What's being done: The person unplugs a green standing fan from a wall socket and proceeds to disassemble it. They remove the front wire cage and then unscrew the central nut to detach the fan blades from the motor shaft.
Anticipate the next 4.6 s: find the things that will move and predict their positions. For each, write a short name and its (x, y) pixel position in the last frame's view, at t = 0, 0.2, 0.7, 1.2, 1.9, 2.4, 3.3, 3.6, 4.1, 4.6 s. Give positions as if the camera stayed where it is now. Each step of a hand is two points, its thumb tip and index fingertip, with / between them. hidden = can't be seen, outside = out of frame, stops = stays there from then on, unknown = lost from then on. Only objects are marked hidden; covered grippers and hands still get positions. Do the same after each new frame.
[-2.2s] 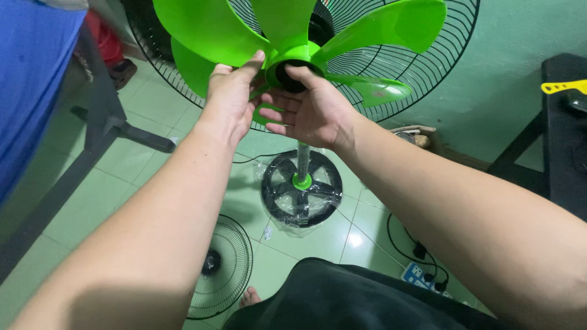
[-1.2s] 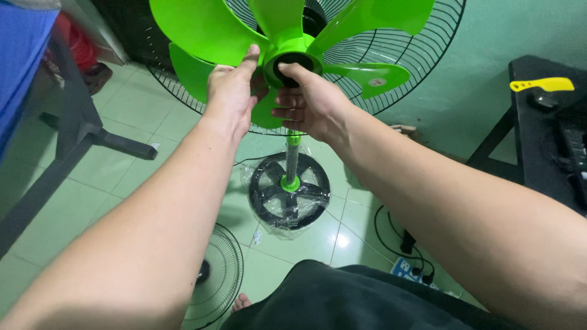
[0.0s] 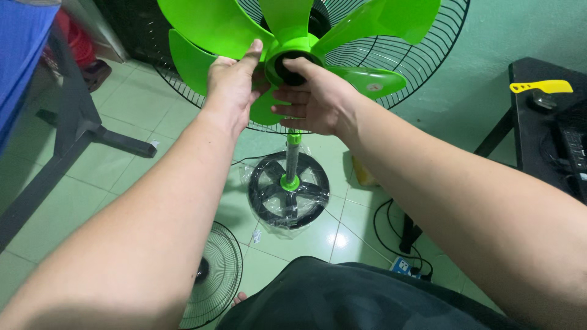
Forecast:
right hand: (284, 60)/(275, 85) (278, 66)/(284, 86) (289, 65)/(286, 86) (280, 66)/(289, 89) (297, 59)/(284, 85) (286, 62)/(291, 88) (293, 60)/(293, 89) (304, 58)/(283, 87) (299, 60)/(291, 87) (307, 58)/(286, 86)

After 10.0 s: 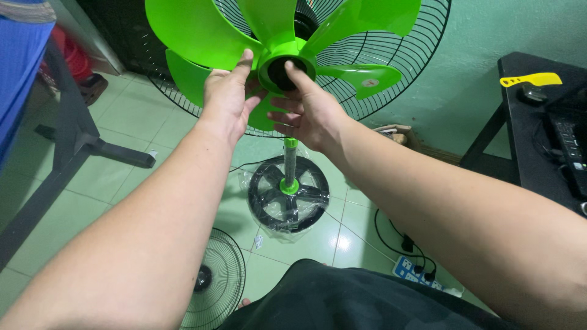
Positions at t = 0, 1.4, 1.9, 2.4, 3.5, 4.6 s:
right hand: (291, 66)/(277, 92) (304, 74)/(276, 90) (305, 72)/(277, 90) (304, 68)/(277, 89) (302, 77)/(279, 92) (303, 79)/(282, 87)

